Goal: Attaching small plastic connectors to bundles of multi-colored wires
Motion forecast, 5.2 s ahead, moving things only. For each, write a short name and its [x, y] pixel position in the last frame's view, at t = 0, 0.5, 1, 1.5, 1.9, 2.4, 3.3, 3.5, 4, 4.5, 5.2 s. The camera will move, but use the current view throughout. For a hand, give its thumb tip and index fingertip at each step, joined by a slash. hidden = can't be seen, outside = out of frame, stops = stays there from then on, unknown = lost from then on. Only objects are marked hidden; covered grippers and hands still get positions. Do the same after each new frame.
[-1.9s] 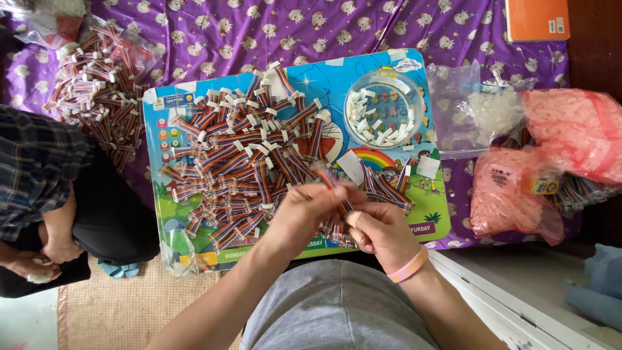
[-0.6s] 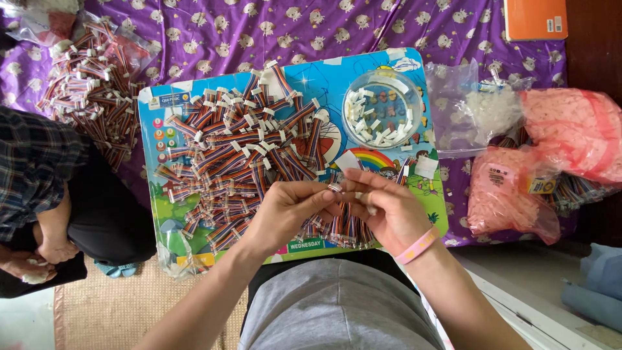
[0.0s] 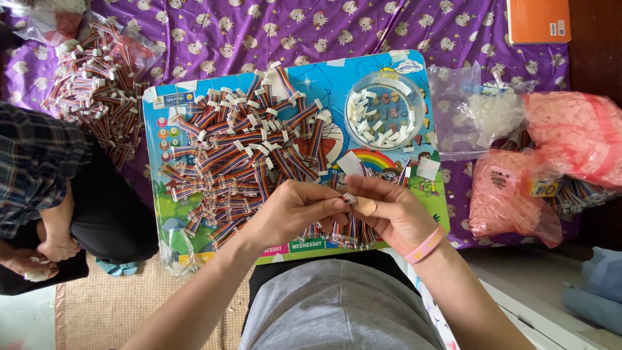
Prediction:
multi-colored wire bundle: [336, 198] [333, 208] [325, 215] [327, 214] [328, 211] [326, 209] [327, 203] [327, 206] [328, 198] [331, 176] hidden
small white plastic connector: [352, 198] [351, 204] [353, 206] [352, 208] [349, 209] [343, 208] [346, 200] [345, 205] [345, 197] [349, 172] hidden
left hand: [343, 205]/[351, 210] [345, 210]/[351, 216] [341, 217]/[345, 223] [340, 217]/[343, 223] [339, 218]/[341, 221] [337, 210]/[336, 221] [337, 200]/[337, 217] [333, 205]/[335, 216] [336, 197]/[334, 217] [324, 141]/[321, 138] [314, 170]/[315, 159]
right hand: [358, 204]/[352, 180] [358, 207]/[345, 192] [365, 208]/[352, 197] [362, 212]/[350, 200] [356, 213]/[348, 202] [342, 209]/[342, 201] [343, 202]/[344, 195] [342, 206]/[343, 200] [345, 200]/[344, 193] [359, 174]/[356, 166] [367, 172]/[371, 167]

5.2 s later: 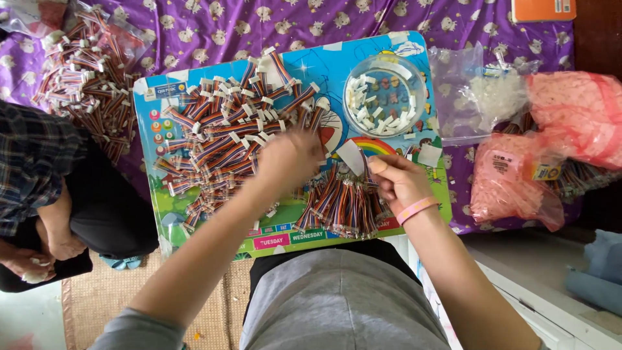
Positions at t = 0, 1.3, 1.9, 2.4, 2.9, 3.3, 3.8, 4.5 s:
multi-colored wire bundle: hidden [337, 187] [337, 204] [338, 185] [335, 182] [339, 202] [337, 203] [322, 211]
small white plastic connector: hidden hidden hidden hidden [354, 178] [354, 200] stops
left hand: [315, 161]/[316, 150] [339, 168]/[352, 174] [354, 195]/[359, 206] [345, 186]/[351, 192] [338, 187]/[346, 191] [350, 211]/[355, 215] [345, 208]/[351, 213] [341, 213]/[346, 217]
right hand: [369, 162]/[373, 157] [356, 211]/[347, 215] [358, 177]/[351, 178] [369, 172]/[349, 153] [361, 183]/[350, 170] [354, 203]/[339, 197] [357, 203]/[345, 190] [356, 209]/[345, 192]

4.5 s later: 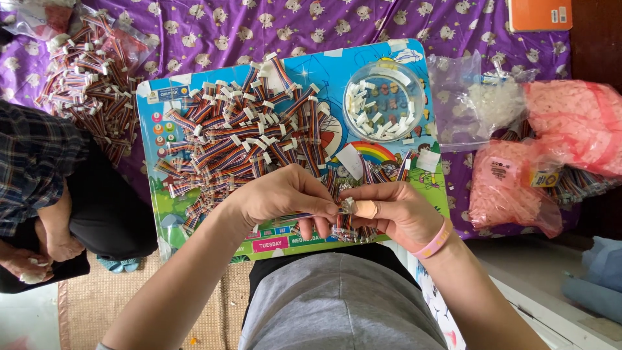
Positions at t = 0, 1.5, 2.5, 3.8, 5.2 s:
clear round plastic bowl: [384, 102] [384, 102] [384, 102] [384, 98] [381, 120]
multi-colored wire bundle: [319, 212] [321, 195] [329, 194] hidden hidden
small white plastic connector: [349, 204] [344, 189] [347, 191] hidden hidden
left hand: [337, 214]/[343, 218] [336, 183]/[335, 200] [332, 191]/[334, 212] [285, 131]/[283, 117] [349, 117]/[349, 114]
right hand: [353, 210]/[341, 193] [345, 191]/[343, 185] [347, 193]/[345, 184] [369, 159]/[371, 137] [356, 139]/[356, 127]

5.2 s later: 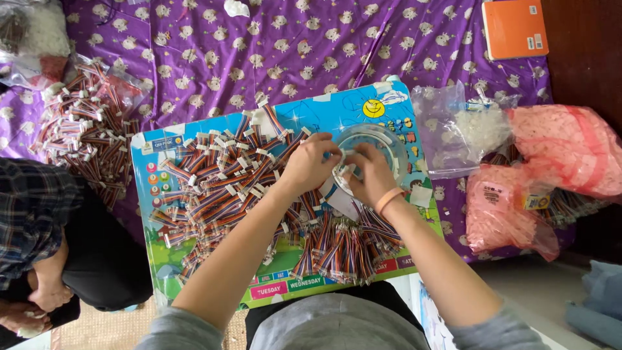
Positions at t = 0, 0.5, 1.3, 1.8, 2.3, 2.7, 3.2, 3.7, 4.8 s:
handful of white plastic connectors: [345, 175] [347, 172] hidden hidden [386, 154] [379, 182] hidden hidden [365, 259]
multi-colored wire bundle: hidden hidden hidden hidden hidden [305, 250] [324, 245] [319, 241] [327, 241]
left hand: [339, 158]/[339, 154] [333, 160]/[335, 156] [346, 146]/[343, 144] [347, 143]/[347, 141] [321, 197]/[320, 199] [306, 257]/[302, 255] [329, 268]/[329, 247] [331, 257]/[335, 265] [326, 250]/[331, 251]
right hand: [347, 176]/[347, 165] [356, 167]/[357, 165] [316, 181]/[332, 153] [328, 175]/[340, 183] [396, 126]/[387, 138] [386, 158]/[370, 157] [327, 265]/[322, 261] [326, 268]/[327, 267] [341, 225]/[329, 229]

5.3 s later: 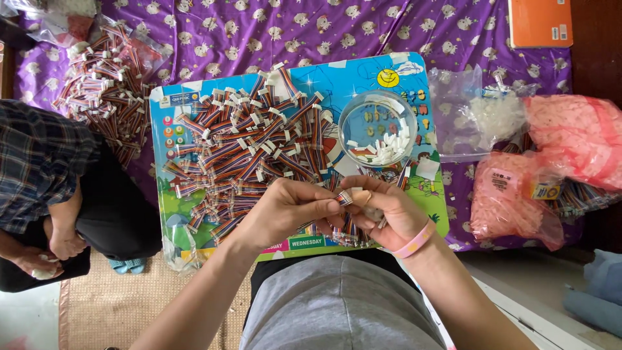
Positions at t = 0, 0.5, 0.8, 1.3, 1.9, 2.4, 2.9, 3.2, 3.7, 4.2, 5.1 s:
multi-colored wire bundle: [335, 201] [335, 217] [337, 230] [322, 221] [324, 218] [325, 217] [324, 219] [323, 209] [321, 204] [321, 205] [310, 179]
small white plastic connector: [356, 191] [347, 214] [351, 231] [345, 212] [345, 212] [344, 213] [342, 217] [339, 206] [336, 202] [338, 204] [325, 179]
left hand: [339, 207]/[347, 209] [344, 224]/[348, 227] [342, 241]/[345, 243] [330, 227]/[336, 227] [332, 224]/[336, 226] [333, 225]/[337, 227] [330, 221]/[333, 225] [329, 214]/[332, 220] [328, 205]/[331, 219] [326, 206]/[329, 220] [310, 182]/[312, 193]
right hand: [357, 199]/[345, 185] [349, 224]/[337, 210] [341, 216]/[332, 213] [355, 215]/[345, 207] [354, 216]/[345, 206] [352, 217]/[343, 207] [344, 219]/[338, 209] [341, 210]/[341, 204] [339, 207]/[336, 200] [340, 209]/[337, 200] [339, 183]/[331, 180]

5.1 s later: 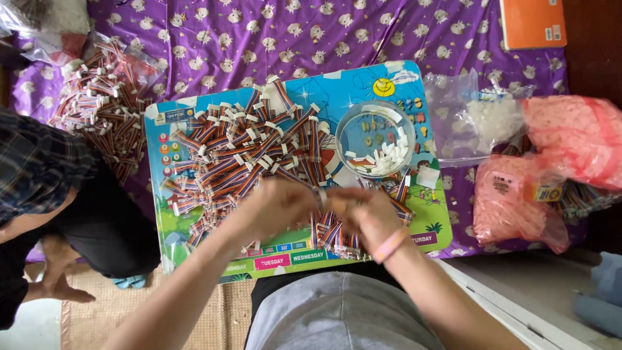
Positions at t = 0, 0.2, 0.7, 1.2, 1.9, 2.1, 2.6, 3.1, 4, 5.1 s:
handful of white plastic connectors: hidden [390, 199] hidden hidden hidden hidden hidden [370, 216] [382, 228] [386, 231]
multi-colored wire bundle: hidden hidden hidden [341, 224] [332, 216] [343, 207] [336, 195] [330, 205] [327, 221] [325, 220]
small white plastic connector: hidden hidden hidden hidden hidden hidden hidden [346, 198] [345, 213] [344, 215]
left hand: [306, 202]/[308, 213] [272, 164]/[265, 155] [316, 239]/[312, 242] [338, 227]/[338, 225] [331, 192]/[342, 194] [348, 211]/[355, 220] [340, 204]/[347, 215] [330, 210]/[338, 217] [333, 230]/[334, 238] [332, 222]/[334, 230]
right hand: [336, 200]/[328, 197] [377, 166]/[366, 173] [346, 222]/[345, 227] [356, 222]/[366, 243] [346, 240]/[341, 241] [359, 208]/[354, 211] [350, 183]/[342, 187] [354, 198]/[339, 188] [350, 217]/[342, 211] [349, 219]/[342, 211]

